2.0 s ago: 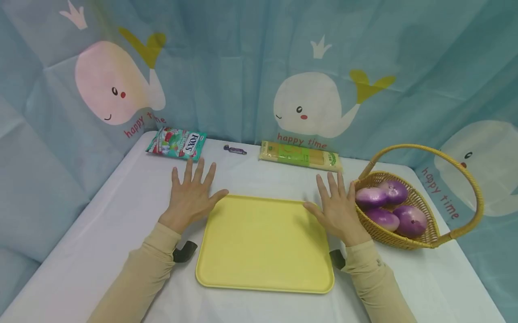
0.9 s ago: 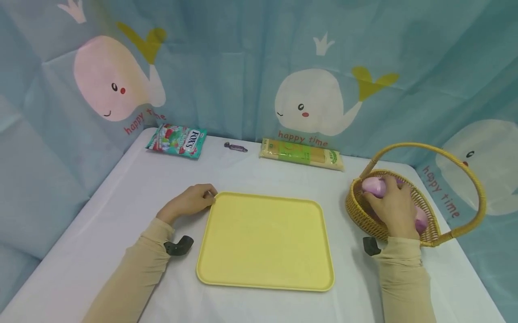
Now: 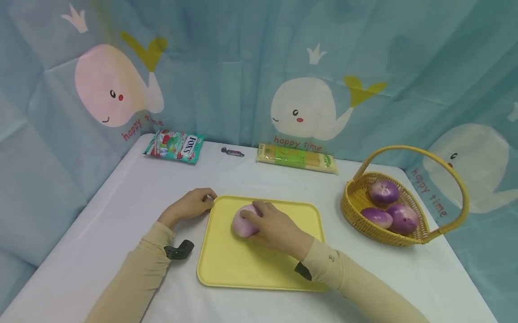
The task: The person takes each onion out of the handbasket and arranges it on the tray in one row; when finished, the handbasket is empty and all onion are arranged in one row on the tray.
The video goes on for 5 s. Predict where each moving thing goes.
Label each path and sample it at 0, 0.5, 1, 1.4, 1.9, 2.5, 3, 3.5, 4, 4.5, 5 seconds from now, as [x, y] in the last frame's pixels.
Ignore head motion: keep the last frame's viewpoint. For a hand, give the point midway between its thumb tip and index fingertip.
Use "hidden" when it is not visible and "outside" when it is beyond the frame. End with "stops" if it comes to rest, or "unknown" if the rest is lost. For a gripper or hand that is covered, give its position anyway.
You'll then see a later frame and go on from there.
pale purple onion: [246, 222] [219, 224] [222, 224] [227, 226] stops
dark purple onion: [376, 218] [376, 218] [376, 218] [376, 218] [371, 214] [375, 198] [299, 200] [277, 205] [276, 205] [280, 207] [280, 207]
left hand: [208, 203] [207, 204] [208, 203] [208, 204] [208, 203] [209, 204] [208, 203] [208, 203] [208, 203] [210, 194] [218, 225]
right hand: [239, 228] [212, 230] [223, 222] [321, 202] [367, 214] [371, 196] [296, 204] [273, 210] [271, 210] [276, 208] [280, 209]

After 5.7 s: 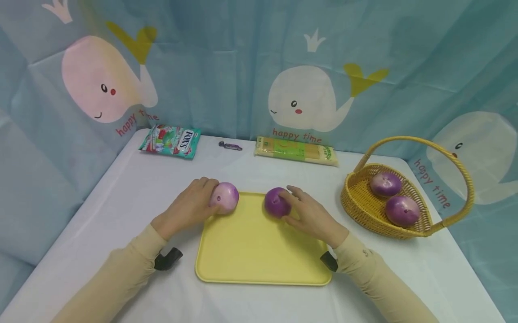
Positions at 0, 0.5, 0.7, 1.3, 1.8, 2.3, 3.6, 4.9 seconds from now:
dark purple onion: [278, 203] [269, 201] [261, 199] [251, 198] stops
purple onion: [402, 211] [402, 211] [402, 211] [402, 211] [402, 211] hidden [390, 187] [289, 203]
left hand: [214, 198] [213, 195] [213, 195] [213, 195] [200, 180] [200, 189] [204, 197] [204, 197]
right hand: [277, 207] [266, 205] [259, 204] [249, 203] [289, 194] [382, 180] [386, 185] [284, 207]

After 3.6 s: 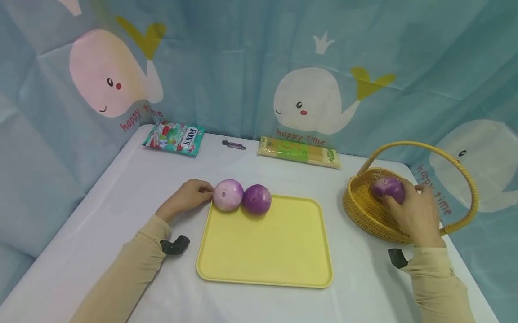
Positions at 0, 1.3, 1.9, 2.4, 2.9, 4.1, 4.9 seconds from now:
purple onion: [393, 192] [292, 204] [284, 201] stops
right hand: [390, 190] [286, 208] [278, 203] [278, 205] [275, 204] [277, 204] [324, 181]

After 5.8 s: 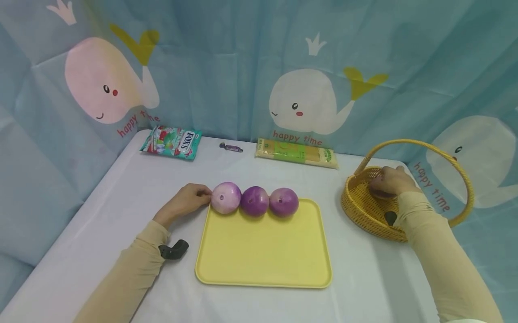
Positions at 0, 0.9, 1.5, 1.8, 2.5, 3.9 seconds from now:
purple onion: [382, 188] [323, 194] [311, 203] [310, 203] hidden [313, 203]
right hand: [375, 182] [318, 194] [304, 205] [303, 205] [283, 200] [253, 204]

